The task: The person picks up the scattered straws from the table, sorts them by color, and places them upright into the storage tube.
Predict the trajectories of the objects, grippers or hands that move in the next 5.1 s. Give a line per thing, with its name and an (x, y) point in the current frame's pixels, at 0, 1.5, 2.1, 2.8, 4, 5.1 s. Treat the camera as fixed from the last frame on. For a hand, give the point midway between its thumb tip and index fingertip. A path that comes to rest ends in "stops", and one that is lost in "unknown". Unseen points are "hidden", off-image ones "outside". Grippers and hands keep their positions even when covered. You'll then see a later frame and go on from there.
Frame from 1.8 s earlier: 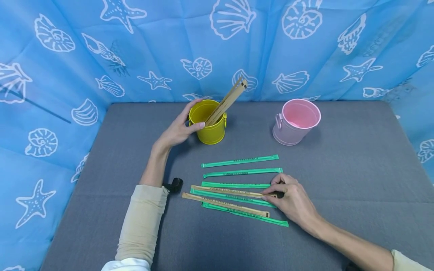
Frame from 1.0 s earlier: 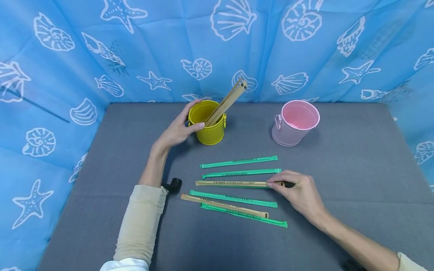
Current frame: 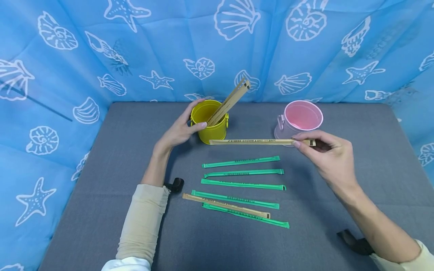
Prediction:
tan paper-wrapped straw: (262, 142) (251, 100) (236, 103) (228, 108) stops
right hand: (300, 141) (281, 83) (261, 82) (250, 89) (268, 152) (267, 189)

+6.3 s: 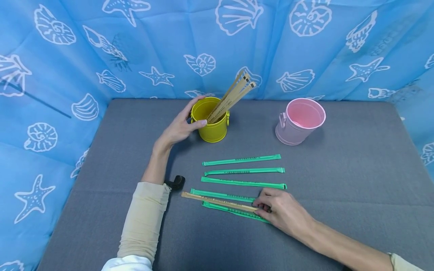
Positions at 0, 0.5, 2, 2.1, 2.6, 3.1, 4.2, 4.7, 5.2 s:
tan paper-wrapped straw: (226, 204) (223, 205) (228, 179) (233, 178) (240, 153) (252, 124) (237, 101) (233, 103) (231, 106)
right hand: (258, 211) (258, 209) (266, 183) (267, 180) (275, 154) (288, 116) (258, 84) (251, 85) (249, 91)

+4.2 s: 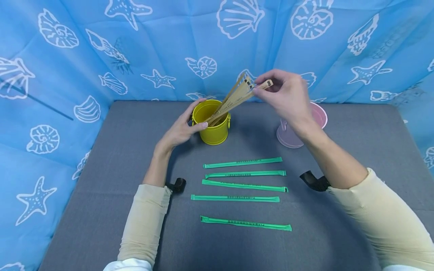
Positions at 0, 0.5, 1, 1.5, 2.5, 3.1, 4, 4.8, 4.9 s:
left hand: (210, 111) (210, 111) (210, 110) (206, 116) (213, 160) (222, 165) (218, 168) (222, 154) (222, 152)
right hand: (259, 86) (252, 88) (250, 93) (271, 103) (313, 112) stops

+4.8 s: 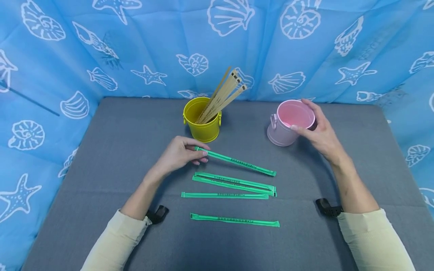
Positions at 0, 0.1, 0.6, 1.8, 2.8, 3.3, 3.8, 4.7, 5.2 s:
green paper-wrapped straw: (235, 161) (236, 160) (237, 150) (254, 106) (272, 110) (278, 114) stops
left hand: (213, 152) (212, 150) (214, 139) (231, 98) (262, 99) (275, 105) (269, 108) (237, 134) (217, 152)

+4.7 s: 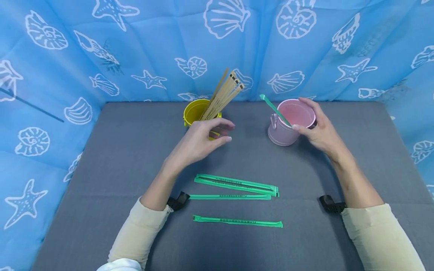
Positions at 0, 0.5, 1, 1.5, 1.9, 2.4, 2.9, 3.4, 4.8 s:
green paper-wrapped straw: (237, 181) (237, 181) (237, 181) (237, 181) (237, 181) (236, 181) (229, 177) (235, 147) (253, 113)
left hand: (236, 135) (217, 154) (212, 169) (214, 177) (214, 178) (213, 172) (209, 164) (212, 148) (235, 107)

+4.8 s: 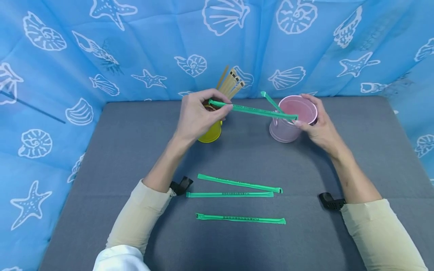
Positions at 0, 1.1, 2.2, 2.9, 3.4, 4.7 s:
green paper-wrapped straw: (254, 111) (271, 108) (278, 110) stops
left hand: (236, 105) (264, 98) (273, 100) (261, 120) (247, 136) (212, 166)

